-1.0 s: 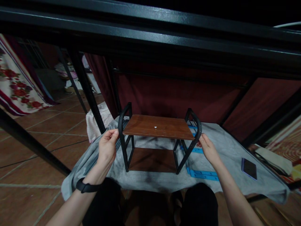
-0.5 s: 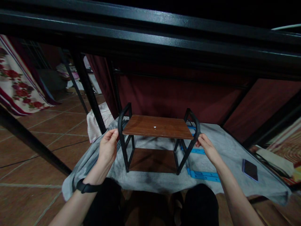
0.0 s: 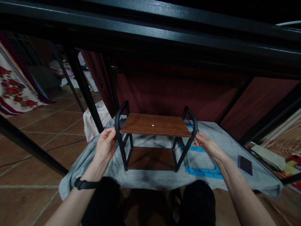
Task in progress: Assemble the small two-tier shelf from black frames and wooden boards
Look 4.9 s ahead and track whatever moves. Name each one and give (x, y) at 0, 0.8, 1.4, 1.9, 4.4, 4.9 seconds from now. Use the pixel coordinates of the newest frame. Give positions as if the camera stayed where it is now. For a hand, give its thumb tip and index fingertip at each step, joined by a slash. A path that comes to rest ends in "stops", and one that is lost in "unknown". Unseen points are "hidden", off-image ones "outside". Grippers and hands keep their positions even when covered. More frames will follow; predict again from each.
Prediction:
left hand: (117, 131)/(115, 130) (125, 116)/(124, 115) (130, 111)/(129, 114) stops
right hand: (195, 135)/(196, 140) (192, 128)/(187, 125) (187, 118)/(186, 119) (186, 117)/(185, 120) unknown

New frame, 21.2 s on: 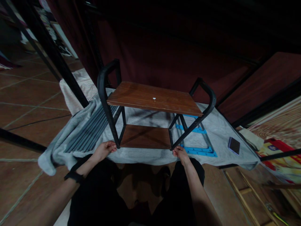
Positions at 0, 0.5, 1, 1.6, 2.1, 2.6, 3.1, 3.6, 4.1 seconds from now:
two-tier wooden shelf with black frames: (152, 112) (153, 113) (155, 113) (159, 114) (160, 115) (158, 114) (156, 114) (153, 113) (150, 112)

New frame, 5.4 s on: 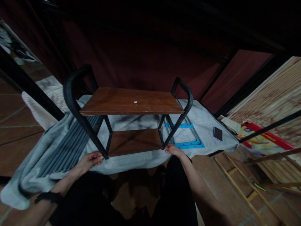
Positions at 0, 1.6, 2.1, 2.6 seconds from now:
left hand: (106, 158)/(102, 159) (105, 144)/(105, 142) (112, 136)/(109, 137) (110, 134)/(110, 135)
right hand: (165, 149)/(165, 150) (163, 138)/(163, 139) unknown

